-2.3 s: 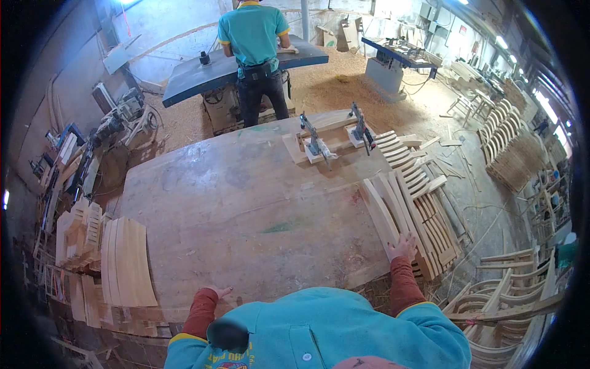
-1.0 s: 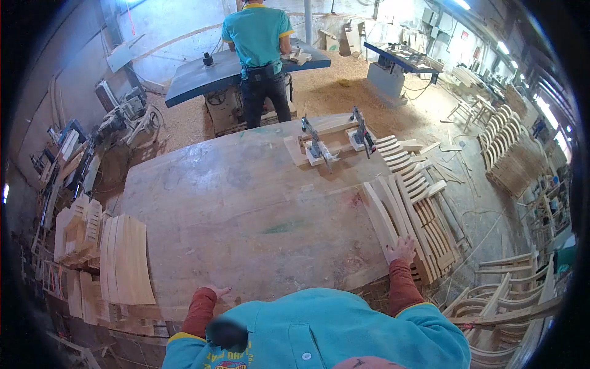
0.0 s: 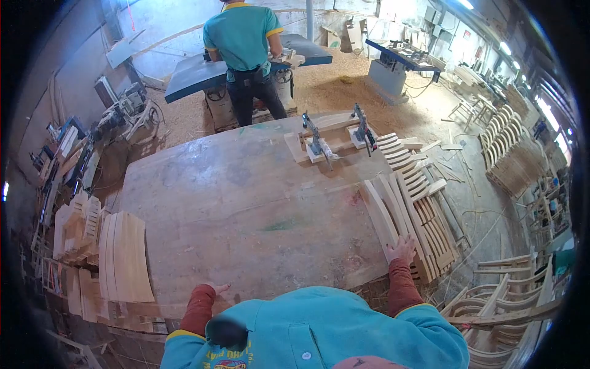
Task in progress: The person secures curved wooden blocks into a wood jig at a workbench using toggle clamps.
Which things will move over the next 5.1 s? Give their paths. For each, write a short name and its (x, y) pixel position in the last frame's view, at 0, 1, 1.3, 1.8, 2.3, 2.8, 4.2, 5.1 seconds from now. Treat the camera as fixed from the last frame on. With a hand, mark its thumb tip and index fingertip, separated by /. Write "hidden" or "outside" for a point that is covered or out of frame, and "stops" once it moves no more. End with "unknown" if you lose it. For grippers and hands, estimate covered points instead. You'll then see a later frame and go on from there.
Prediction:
wooden jig with toggle clamps, white-wrapped handles: (289, 60) (289, 60) (289, 60) (289, 60) (289, 60) (216, 161) (250, 253) (259, 253)
curved wooden block: hidden (211, 161) (211, 161) (211, 161) (211, 161) (189, 175) (235, 232) (332, 207)
left hand: (228, 286)/(215, 290) (229, 285)/(212, 288) (230, 285)/(212, 285) (230, 285)/(212, 286) (212, 258)/(207, 263) (240, 151)/(233, 145) (234, 223)/(228, 199) (315, 217)/(333, 190)
right hand: (390, 246)/(402, 238) (389, 246)/(400, 237) (389, 246)/(400, 237) (393, 239)/(402, 230) (357, 208)/(366, 198) (335, 211)/(343, 196) (259, 268)/(261, 267) (344, 241)/(361, 214)

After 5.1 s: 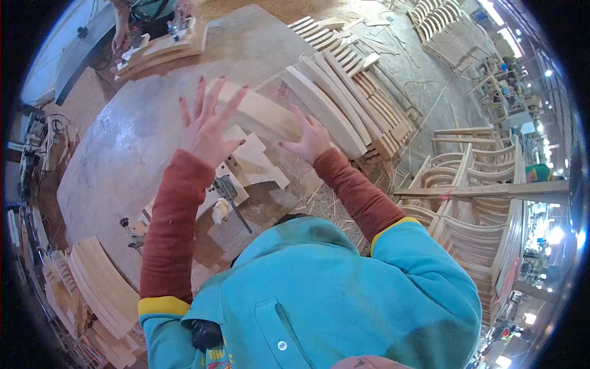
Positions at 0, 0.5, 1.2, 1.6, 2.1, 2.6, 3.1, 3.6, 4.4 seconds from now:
wooden jig with toggle clamps, white-wrapped handles: (226, 180) (226, 180) (226, 180) (226, 180) (171, 181) (160, 199) (161, 201) (174, 198) (192, 195)
curved wooden block: (256, 111) (291, 129) stops
curved wooden block: (324, 111) (316, 98) (201, 125) (171, 139) (195, 176) (191, 182) (190, 185) (183, 186) (189, 182)
left hand: (235, 134)/(244, 90) (186, 174)/(177, 140) (194, 103)/(188, 100) (148, 138)/(150, 138) (175, 173)/(182, 171) (174, 179)/(177, 170) (169, 184)/(174, 177) stops
right hand: (285, 145)/(294, 106) (330, 125)/(338, 108) (223, 109)/(197, 111) (227, 192)/(221, 181) (213, 204)/(213, 210) (212, 204)/(213, 210) (210, 202)/(213, 208) (223, 222)/(228, 207) (222, 225)/(225, 183)

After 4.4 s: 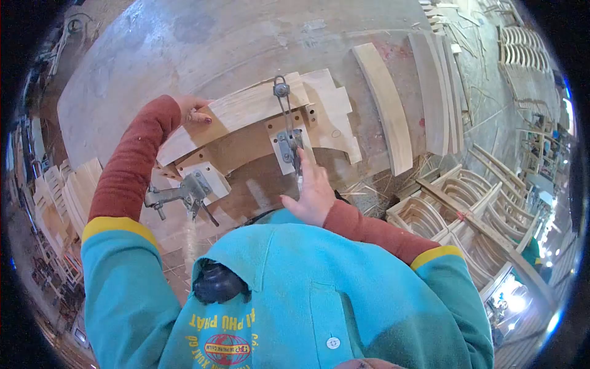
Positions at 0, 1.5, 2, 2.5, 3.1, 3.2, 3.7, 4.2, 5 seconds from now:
wooden jig with toggle clamps, white-wrapped handles: (251, 148) (244, 143) (241, 117) (259, 28) outside stops
wooden jig with toggle clamps, one red-black handle: (114, 46) (114, 46) (114, 46) (114, 46) (114, 46) (114, 46) (102, 58) (180, 151) (254, 186)
curved wooden block: (235, 113) (220, 118) (215, 94) (226, 12) outside stops
curved wooden block: hidden hidden (93, 67) (93, 67) (93, 67) (91, 69) (79, 79) (133, 168) (223, 204)
left hand: (210, 122)/(217, 110) (201, 212)/(182, 205) (226, 184)/(211, 178) (263, 72)/(245, 62) (94, 52)/(85, 45) unknown
right hand: (285, 199)/(306, 149) (291, 190)/(291, 189) (292, 128)/(293, 112) outside outside outside (430, 23)/(437, 5) (226, 124)/(211, 88) (337, 222)/(332, 222)

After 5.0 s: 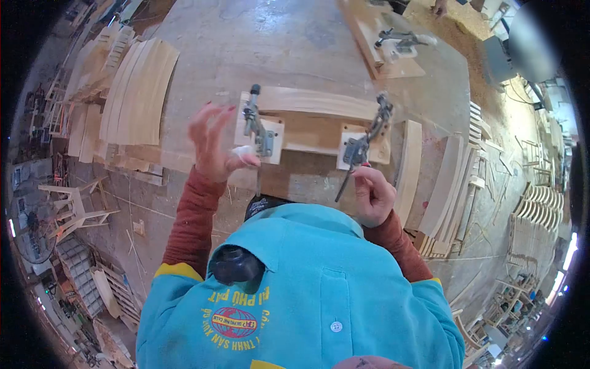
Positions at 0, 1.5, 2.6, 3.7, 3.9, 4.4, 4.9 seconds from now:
wooden jig with toggle clamps, one red-black handle: (312, 131) (317, 143) (317, 143) (325, 133) (330, 129) (333, 135) (324, 137)
curved wooden block: (409, 168) hidden (388, 17) (334, 109) stops
curved wooden block: (313, 101) (120, 85) stops
left hand: (250, 146)/(221, 106) (119, 109)/(106, 106) (380, 71)/(383, 34) (320, 96)/(330, 95) stops
right hand: (358, 179)/(355, 175) (415, 166)/(412, 149) (391, 114)/(449, 83) (386, 162)/(386, 161) (388, 160)/(387, 158) (371, 193)/(379, 181) (346, 180)/(367, 172)

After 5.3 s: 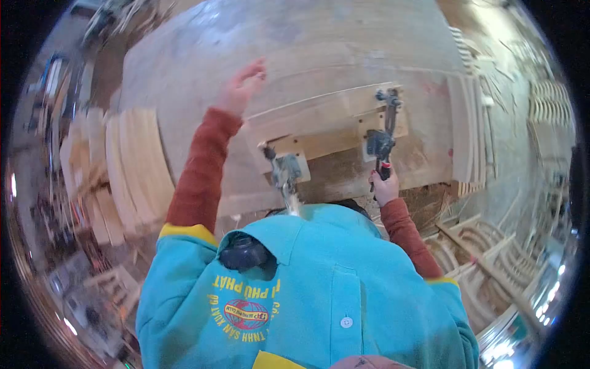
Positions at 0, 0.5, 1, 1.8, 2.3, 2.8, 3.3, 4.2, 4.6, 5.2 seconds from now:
wooden jig with toggle clamps, one red-black handle: (330, 140) (329, 135) (327, 132) (328, 125) (375, 31) (408, 19) stops
curved wooden block: (318, 113) (318, 113) (327, 104) (333, 93) (383, 3) outside (420, 4) stops
curved wooden block: (460, 127) (460, 127) (460, 127) (460, 127) (460, 127) (460, 127) (460, 127) (465, 125) (455, 122) (424, 138)
left hand: (266, 82)/(266, 69) (298, 207)/(289, 186) (300, 196)/(285, 174) (305, 170)/(291, 161) (369, 40)/(356, 35) (299, 124)/(287, 104) (299, 175)/(277, 155) stops
right hand: (374, 173)/(378, 167) (373, 172)/(375, 169) (373, 168)/(375, 164) (381, 148)/(390, 127) (424, 42)/(432, 28) (453, 34)/(463, 25) (434, 127)/(437, 112) (469, 151)/(476, 147) (447, 148)/(464, 142) (442, 151)/(454, 137)

